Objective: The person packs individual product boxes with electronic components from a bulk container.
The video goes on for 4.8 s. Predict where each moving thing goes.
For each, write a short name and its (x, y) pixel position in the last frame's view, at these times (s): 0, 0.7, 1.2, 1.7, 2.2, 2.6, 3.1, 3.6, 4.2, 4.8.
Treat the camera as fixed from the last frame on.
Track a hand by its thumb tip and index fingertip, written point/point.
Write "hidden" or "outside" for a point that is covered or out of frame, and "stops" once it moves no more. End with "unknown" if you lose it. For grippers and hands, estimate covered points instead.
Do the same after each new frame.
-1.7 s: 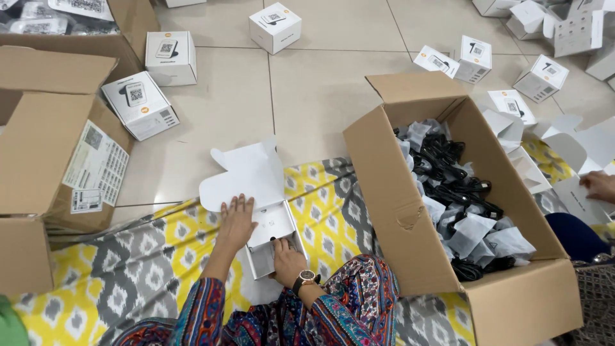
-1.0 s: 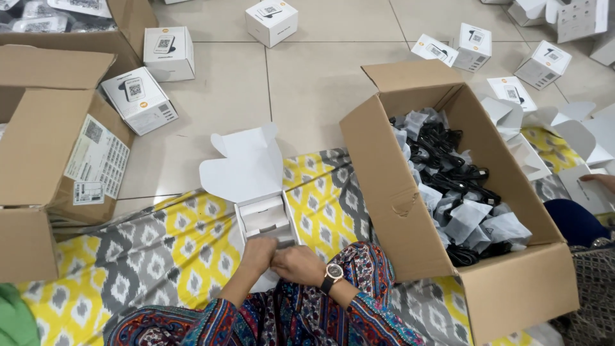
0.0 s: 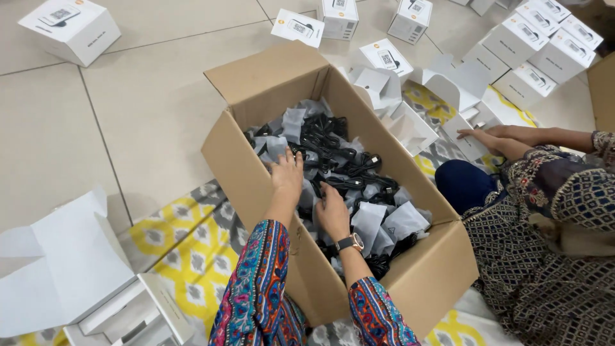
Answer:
coiled black cable: hidden hidden (324, 171) outside outside outside outside (113, 322) (110, 330) (110, 330)
small adapter in translucent bag: hidden hidden (300, 170) (82, 331) (73, 345) outside outside outside outside outside
left hand: (295, 172)/(298, 151) (293, 191)/(288, 185) (298, 180)/(291, 169) outside/(59, 341) outside outside outside outside outside outside
right hand: (319, 203)/(322, 184) (312, 175)/(321, 168) (327, 164)/(331, 168) (104, 305)/(103, 303) (73, 324)/(83, 321) outside/(73, 341) outside outside outside/(86, 341) (125, 308)/(95, 294)

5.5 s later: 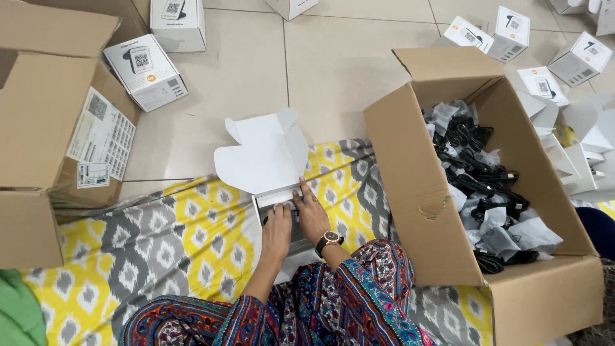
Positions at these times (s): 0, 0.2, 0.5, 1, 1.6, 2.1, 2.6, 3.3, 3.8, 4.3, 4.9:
white product box with hinged lid: (285, 219) (285, 219) (285, 219) (285, 219) (287, 215) (285, 214) (286, 215) (287, 216) (289, 224) (288, 222) (292, 236)
left hand: (282, 224)/(284, 203) (282, 225)/(285, 203) (282, 219)/(281, 201) (292, 231)/(283, 214) (284, 209)/(277, 210) (276, 226)/(275, 194) (235, 152)/(200, 154) (239, 154)/(234, 162) (262, 227)/(251, 212) (264, 230)/(255, 219) (281, 204)/(259, 187)
right hand: (305, 208)/(296, 191) (305, 208)/(297, 191) (307, 208)/(296, 191) (304, 209)/(296, 189) (288, 222)/(287, 200) (290, 221)/(297, 188) (306, 216)/(299, 189) (288, 222)/(301, 190) (312, 201)/(326, 190) (305, 213)/(305, 205) (306, 187)/(314, 164)

